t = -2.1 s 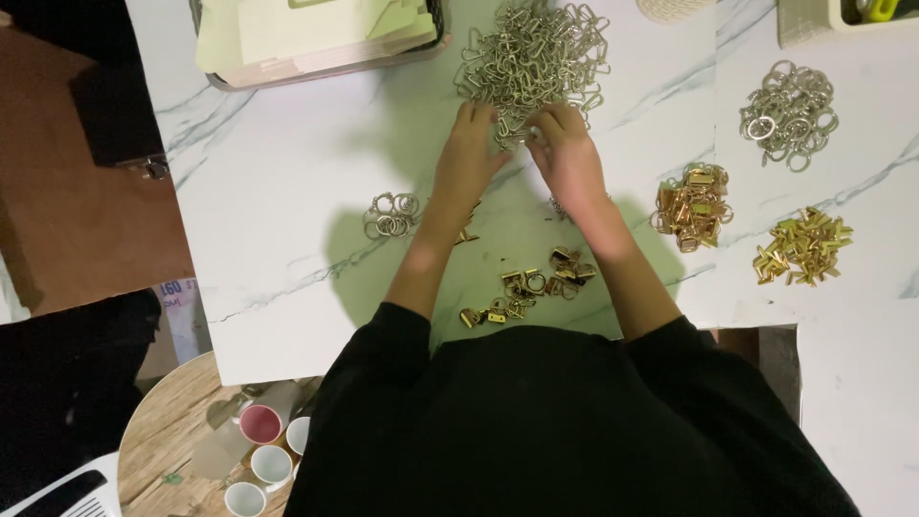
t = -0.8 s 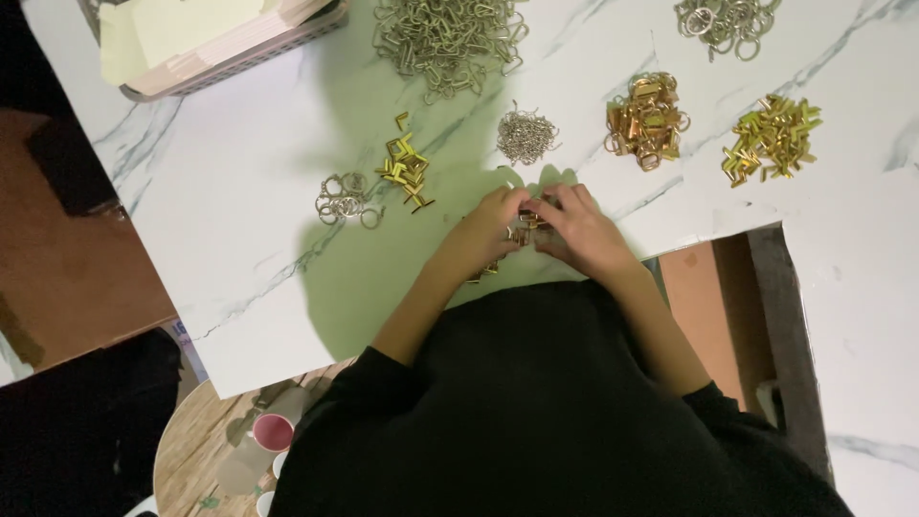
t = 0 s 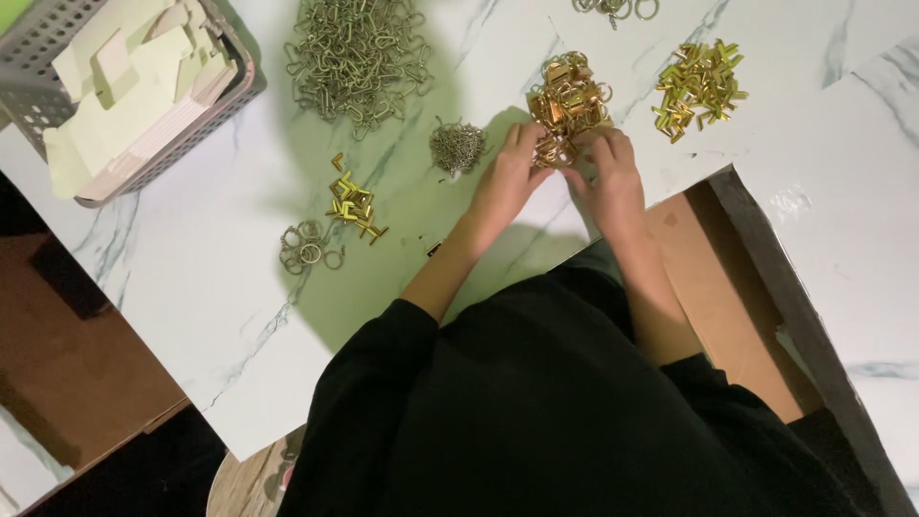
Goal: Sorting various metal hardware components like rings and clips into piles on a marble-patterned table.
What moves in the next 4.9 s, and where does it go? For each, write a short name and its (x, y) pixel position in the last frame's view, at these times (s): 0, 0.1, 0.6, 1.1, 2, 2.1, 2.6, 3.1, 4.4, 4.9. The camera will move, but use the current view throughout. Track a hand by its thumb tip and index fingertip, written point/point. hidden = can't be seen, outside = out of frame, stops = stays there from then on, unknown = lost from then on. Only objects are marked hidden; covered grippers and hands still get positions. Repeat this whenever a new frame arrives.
bunch of copper ring clips: (556, 149) (552, 154) (530, 139) stops
bunch of silver key rings: (309, 247) (309, 247) (309, 247) (309, 247) (316, 234) (318, 235) (334, 245) (343, 247) (376, 270) (367, 249)
cluster of mixed gold clips: (442, 266) (442, 266) (442, 266) (442, 266) (442, 266) (442, 266) (442, 266) (442, 266) (442, 266) (429, 243)
left hand: (552, 170)/(541, 132) (547, 173)/(538, 134) (435, 227)/(434, 207) (427, 249)/(418, 244) (312, 269)/(237, 246) (319, 277)/(243, 245) (311, 266)/(279, 256) (301, 271)/(285, 261) (355, 292)/(329, 271) (349, 278)/(337, 265)
right hand: (565, 176)/(581, 140) (560, 182)/(571, 145) (478, 251)/(457, 222) (448, 228)/(447, 223) (316, 264)/(262, 227) (317, 256)/(259, 224) (311, 251)/(289, 241) (312, 251)/(304, 247) (359, 275)/(339, 273) (416, 276)/(393, 278)

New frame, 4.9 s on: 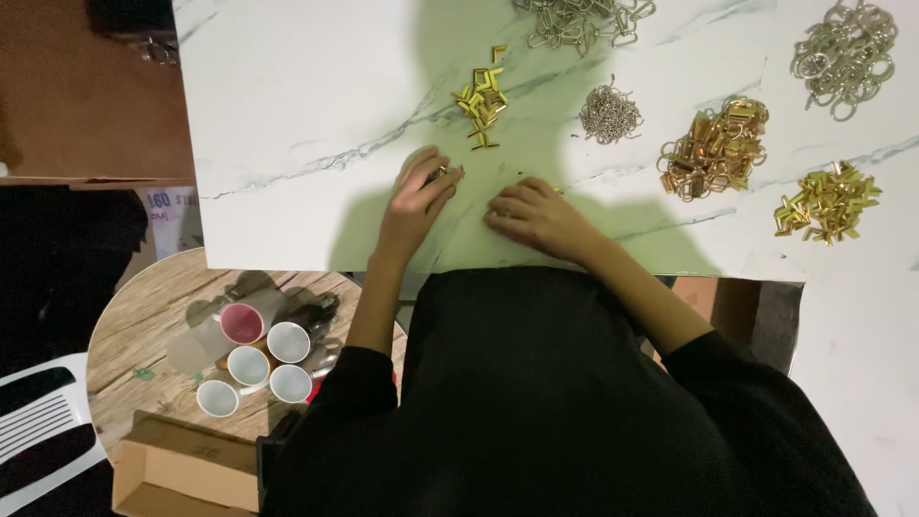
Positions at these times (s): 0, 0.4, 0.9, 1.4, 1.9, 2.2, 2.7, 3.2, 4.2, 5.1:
bunch of silver key rings: (442, 174) (479, 195) (536, 230) (594, 253) (578, 246) (586, 241) (612, 236) (625, 231) (693, 199) (872, 53)
cluster of mixed gold clips: (517, 210) (526, 177) (548, 176) stops
left hand: (452, 190)/(456, 172) (488, 212)/(495, 197) (528, 246)/(544, 237) (578, 268)/(598, 260) (581, 228)/(596, 220) (572, 218)/(581, 212) (566, 263)/(588, 211) (610, 242)/(615, 214) (695, 200)/(706, 180) (856, 48)/(892, 29)
right hand: (510, 231)/(491, 219) (519, 194)/(508, 176) (589, 215)/(585, 198) (615, 264)/(612, 250) (567, 275)/(567, 253) (586, 259)/(587, 238) (626, 273)/(650, 223) (623, 260)/(652, 226) (704, 203)/(716, 193) (877, 76)/(915, 49)

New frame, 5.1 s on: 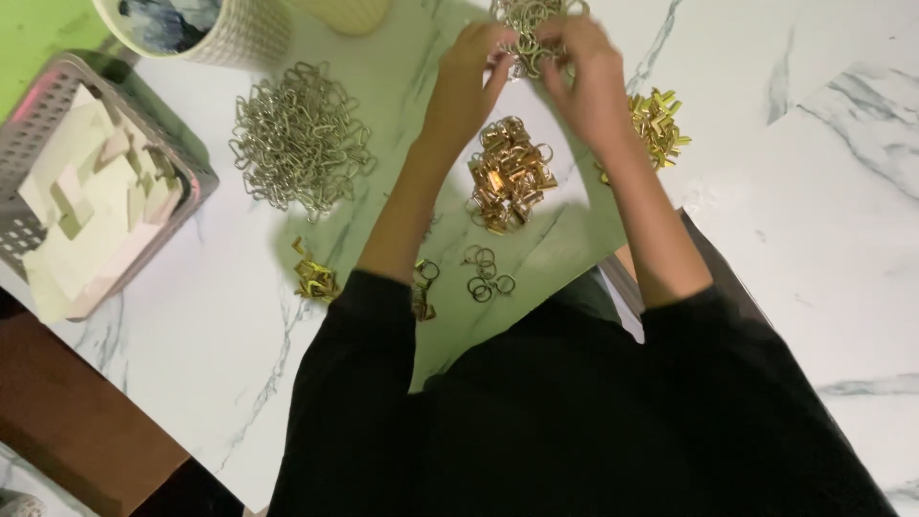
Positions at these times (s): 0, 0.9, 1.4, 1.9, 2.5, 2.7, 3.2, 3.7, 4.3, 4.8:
bunch of silver key rings: (526, 50) hidden hidden hidden hidden hidden (549, 70) stops
small bunch of silver key rings: (487, 274) (483, 282) (481, 277) (481, 281) (486, 279) (489, 277) (499, 265) (532, 53) (553, 45) (553, 45)
left hand: (510, 58)/(513, 34) (482, 303)/(470, 277) (472, 284)/(469, 261) (473, 298)/(472, 270) (477, 283)/(471, 274) (483, 287)/(478, 272) (496, 274)/(492, 262) (526, 59)/(521, 48) (479, 128)/(477, 108) (391, 291)/(380, 271)
right hand: (547, 60)/(542, 33) (501, 300)/(498, 280) (494, 300)/(497, 272) (497, 303)/(501, 274) (497, 292)/(498, 279) (494, 292)/(495, 271) (504, 279)/(503, 257) (548, 53)/(550, 39) (524, 133)/(520, 100) (415, 293)/(406, 280)

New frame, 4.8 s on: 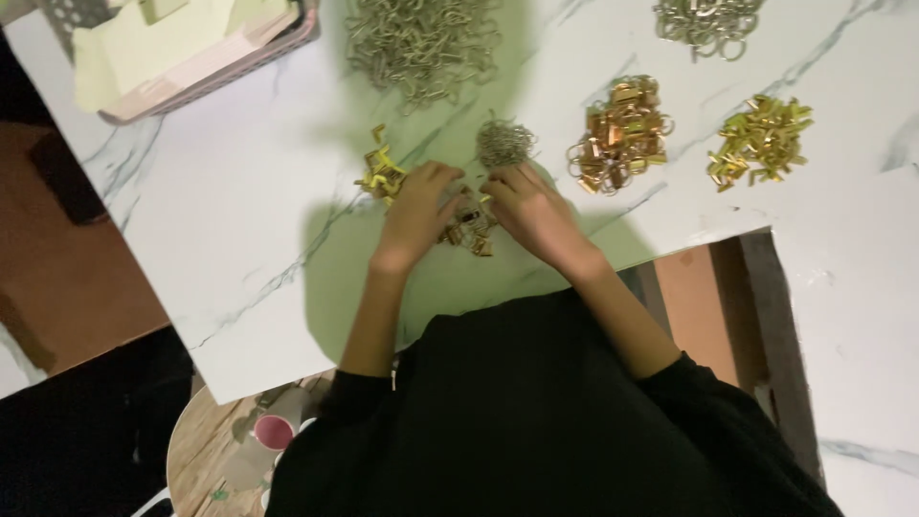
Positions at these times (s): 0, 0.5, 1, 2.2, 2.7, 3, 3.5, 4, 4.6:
copper ring clip: hidden (446, 206) (504, 209) hidden hidden hidden hidden hidden hidden
copper ring clip: hidden hidden hidden (445, 225) (469, 222) (549, 188) hidden hidden hidden
left hand: (462, 200)/(460, 176) (441, 218)/(433, 201) (498, 225)/(500, 198) (440, 233)/(436, 223) (465, 224)/(464, 212) (492, 227)/(493, 202) (471, 214)/(474, 198) (461, 257)/(453, 235) (418, 230)/(410, 211)
right hand: (491, 207)/(488, 190) (453, 214)/(450, 199) (504, 219)/(501, 200) (458, 225)/(455, 213) (467, 235)/(473, 219) (534, 206)/(539, 195) (511, 218)/(512, 201) (473, 241)/(464, 219) (456, 223)/(442, 212)

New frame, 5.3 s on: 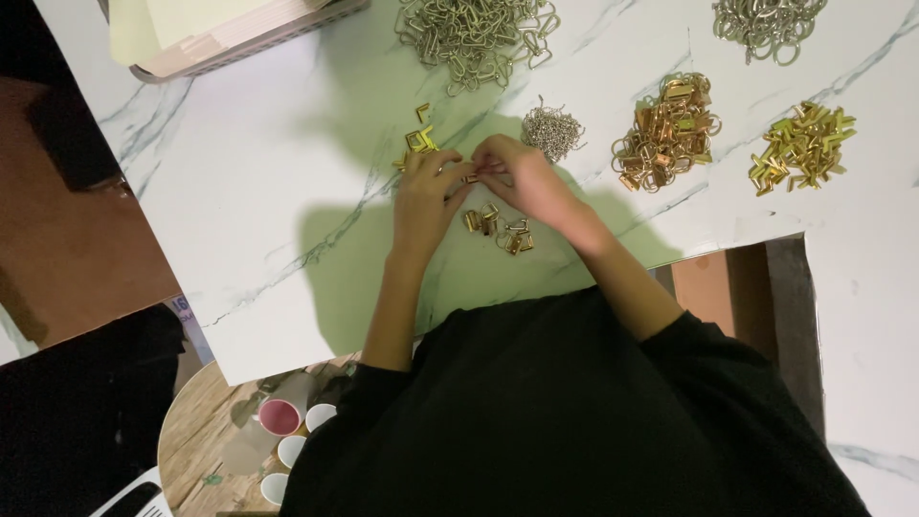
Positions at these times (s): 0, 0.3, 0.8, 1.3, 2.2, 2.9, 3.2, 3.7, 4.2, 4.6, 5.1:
gold corner piece: (471, 177) (463, 173) (450, 166) hidden hidden hidden hidden hidden hidden hidden hidden
pair of copper ring clips: (481, 221) (481, 221) (481, 221) (481, 221) (481, 225) (536, 189) (667, 148) (690, 135) hidden hidden hidden
silver key ring: (556, 210) (556, 210) (556, 210) (556, 210) (556, 210) (556, 210) (556, 210) (556, 210) (548, 200) (552, 190) (753, 119)
left hand: (468, 190)/(470, 167) (472, 186)/(473, 176) (480, 208)/(476, 196) (469, 205)/(461, 181) (472, 234)/(474, 219) (527, 200)/(530, 180) (579, 201)/(586, 178) (588, 202)/(595, 187) (522, 196)/(525, 187) (536, 191)/(537, 180) (620, 144)/(626, 117)
right hand: (480, 179)/(479, 164) (499, 198)/(495, 192) (499, 208)/(500, 199) (491, 185)/(492, 176) (499, 226)/(498, 209) (540, 197)/(543, 187) (651, 151)/(661, 144) (682, 145)/(696, 126) (548, 216)/(555, 193) (546, 195)/(552, 184) (678, 104)/(687, 102)

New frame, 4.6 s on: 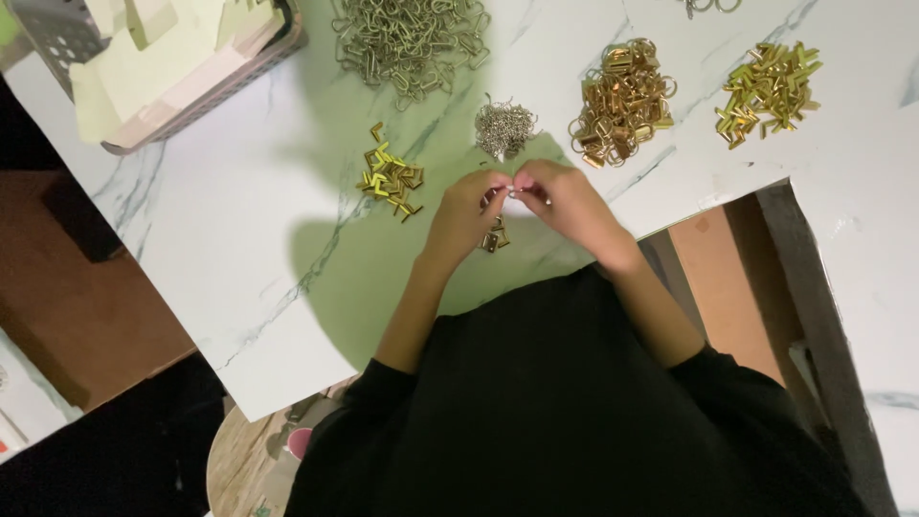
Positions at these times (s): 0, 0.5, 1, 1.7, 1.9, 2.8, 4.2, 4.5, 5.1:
silver key ring: (513, 191) (676, 88) (605, 43) (605, 43) (605, 43) (605, 43) hidden hidden hidden
silver wire hook: hidden hidden hidden hidden (474, 222) (431, 90) hidden hidden hidden
copper ring clip: hidden hidden hidden hidden (474, 236) (474, 236) (523, 194) (614, 145) hidden
few gold corner pieces: hidden hidden hidden hidden hidden (504, 235) (504, 235) (508, 226) (514, 209)
left hand: (508, 193)/(508, 182) (578, 133)/(577, 106) (528, 154)/(526, 139) (466, 250)/(464, 213) (466, 230)/(464, 211) (449, 191)/(442, 175) (484, 210)/(485, 198) (520, 217)/(526, 194) (509, 238)/(511, 190)
right hand: (519, 195)/(522, 184) (627, 83)/(634, 79) (543, 132)/(540, 113) (490, 248)/(478, 222) (490, 230)/(483, 214) (438, 101)/(435, 93) (534, 202)/(534, 192) (611, 156)/(615, 147) (536, 215)/(530, 177)

